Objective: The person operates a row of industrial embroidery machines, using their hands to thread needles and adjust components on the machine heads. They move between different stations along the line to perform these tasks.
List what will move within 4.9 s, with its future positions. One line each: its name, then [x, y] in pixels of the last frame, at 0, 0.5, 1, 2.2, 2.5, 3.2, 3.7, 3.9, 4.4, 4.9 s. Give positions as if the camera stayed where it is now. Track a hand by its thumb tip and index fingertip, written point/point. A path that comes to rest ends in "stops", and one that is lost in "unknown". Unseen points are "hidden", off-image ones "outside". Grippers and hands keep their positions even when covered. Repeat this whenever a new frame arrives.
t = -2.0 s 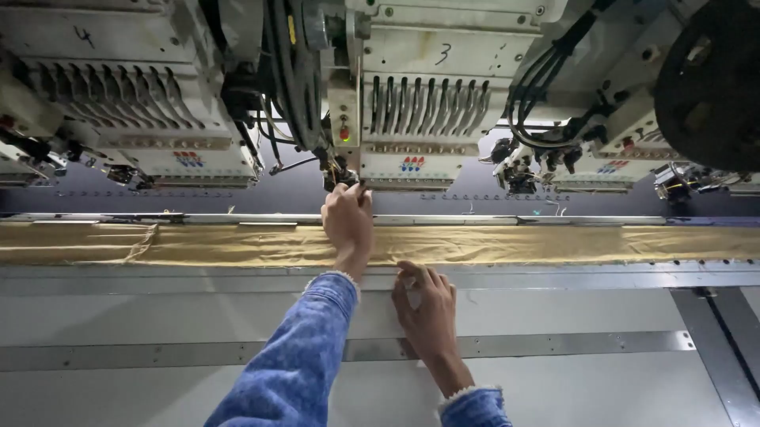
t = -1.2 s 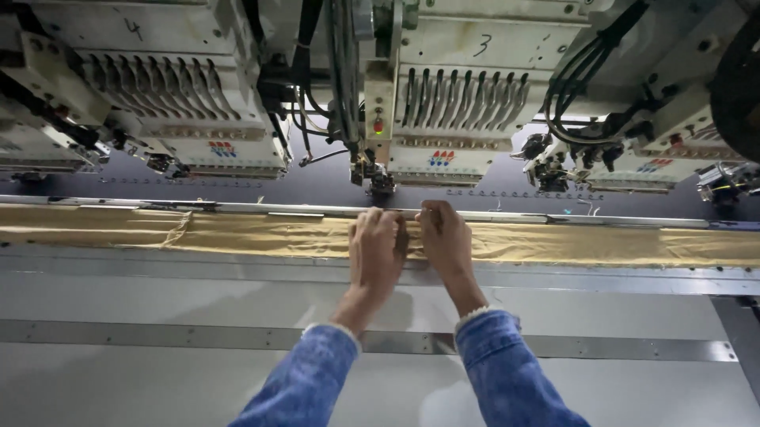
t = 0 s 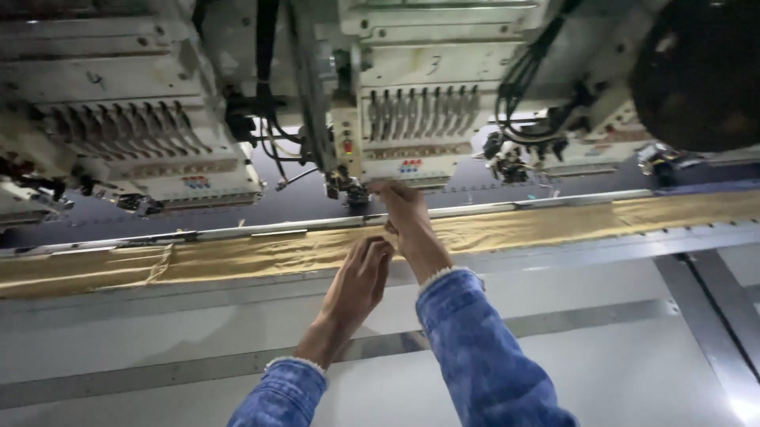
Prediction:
thin embroidery thread: [370, 189] [552, 260] [542, 188] [535, 184] [542, 182] hidden hidden hidden hidden hidden
left hand: [385, 258]/[393, 252] [457, 304]/[463, 298] [497, 236]/[497, 233] [472, 246]/[474, 243] [463, 250]/[469, 243] [458, 253]/[463, 242] [469, 308]/[474, 307] [432, 353]/[442, 335] [346, 373]/[352, 373] [330, 349]/[315, 366]
right hand: [381, 193]/[375, 196] [556, 263]/[554, 256] [550, 193]/[552, 199] [523, 192]/[526, 192] [527, 192]/[529, 194] [518, 214]/[533, 207] [488, 315]/[490, 311] [448, 341]/[454, 335] [382, 385]/[373, 368] [436, 334]/[435, 311]

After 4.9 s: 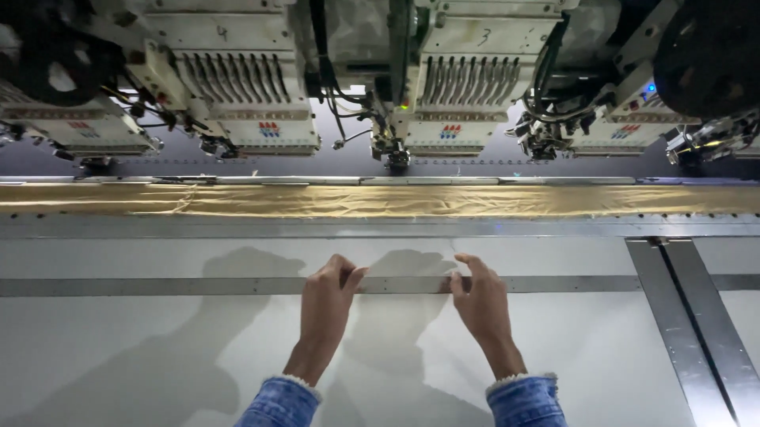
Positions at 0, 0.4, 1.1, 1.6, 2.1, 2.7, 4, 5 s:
black spoked sequin reel: [50, 47] [50, 47] [50, 47] [50, 47] [50, 47] [50, 47] [50, 47] outside
left hand: [367, 269]/[354, 281] [448, 255]/[448, 253] [464, 170]/[456, 171] [464, 181]/[459, 185] [281, 210]/[278, 204] [121, 229]/[112, 212] [43, 157]/[38, 148] outside
right hand: [455, 274]/[456, 256] [480, 273]/[477, 249] [474, 284]/[471, 261] [481, 202]/[489, 183] [364, 217]/[371, 205] [195, 221]/[209, 206] [206, 249]/[219, 213] [188, 247]/[207, 216]

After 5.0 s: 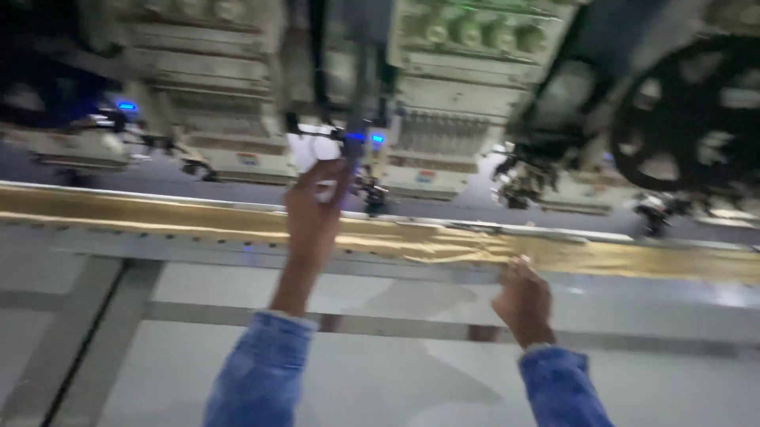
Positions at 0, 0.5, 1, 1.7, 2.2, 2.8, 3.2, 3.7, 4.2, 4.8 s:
black spoked sequin reel: [360, 95] [647, 124] stops
left hand: [351, 172]/[347, 163] [477, 226]/[476, 222] [605, 198]/[599, 188] [685, 264]/[676, 239] [603, 278]/[596, 252] [668, 272]/[635, 264] [681, 271]/[663, 256] [744, 290]/[721, 271] [736, 299]/[713, 277] [739, 298]/[712, 277]
right hand: [504, 293]/[509, 263] [511, 298]/[516, 261] [559, 313]/[544, 272] outside outside outside outside outside outside outside

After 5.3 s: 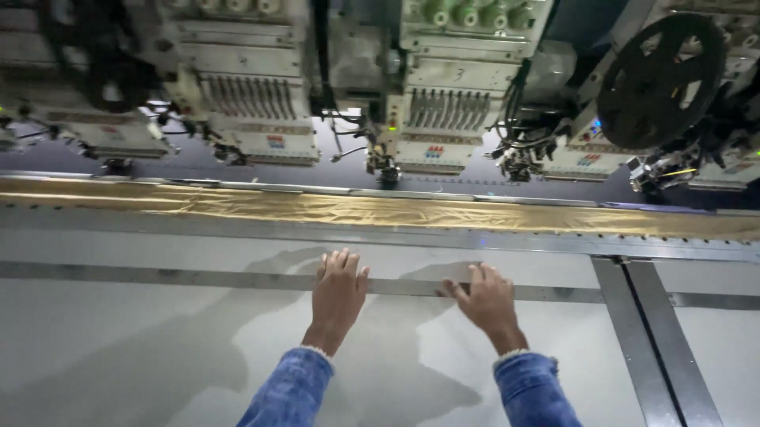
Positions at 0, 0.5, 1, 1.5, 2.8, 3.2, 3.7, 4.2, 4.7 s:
left hand: [369, 268]/[357, 255] [147, 419]/[120, 388] outside unknown
right hand: [445, 280]/[471, 268] [223, 393]/[251, 341] outside unknown

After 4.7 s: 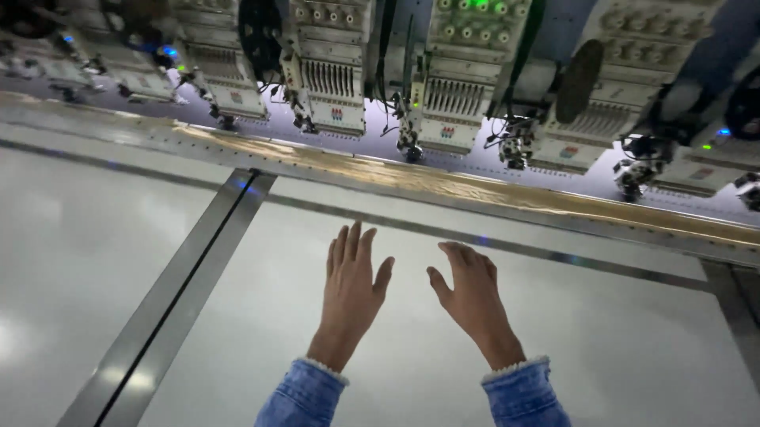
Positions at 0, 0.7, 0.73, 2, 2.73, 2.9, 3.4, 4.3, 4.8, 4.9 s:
left hand: [393, 258]/[372, 229] [407, 191]/[402, 177] [406, 193]/[402, 178] [407, 194]/[401, 182] [402, 202]/[397, 195] [410, 204]/[404, 196] [460, 278]/[444, 250] outside unknown
right hand: [431, 269]/[440, 246] [414, 194]/[426, 178] [415, 193]/[426, 176] [414, 171]/[432, 169] [410, 209]/[431, 205] [423, 213]/[443, 209] [495, 290]/[512, 267] outside unknown

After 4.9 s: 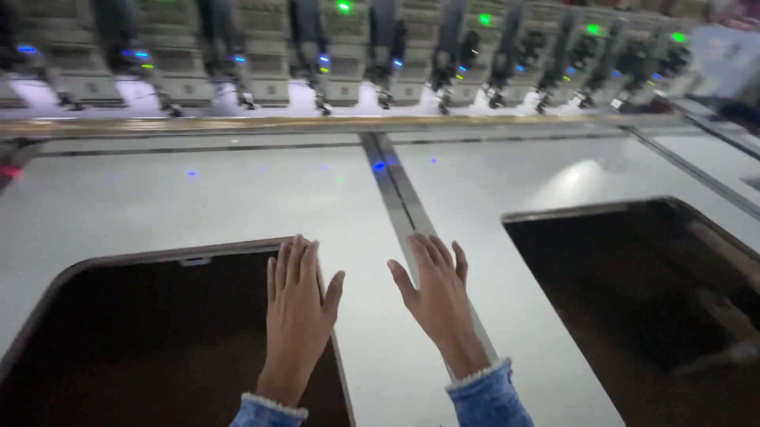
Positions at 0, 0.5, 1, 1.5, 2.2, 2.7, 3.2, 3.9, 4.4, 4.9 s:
thin white thread: hidden hidden hidden hidden hidden hidden hidden [161, 77] [178, 92] [172, 79]
left hand: [342, 275]/[314, 241] [119, 413]/[57, 385] outside outside outside outside [97, 76]/[103, 75] [159, 73]/[165, 73] [178, 93]/[182, 94] [166, 76]/[172, 77]
right hand: [392, 266]/[408, 240] [205, 346]/[218, 299] outside outside outside outside [121, 89]/[121, 85] [183, 105]/[181, 104] [178, 107]/[182, 93] [175, 80]/[175, 80]

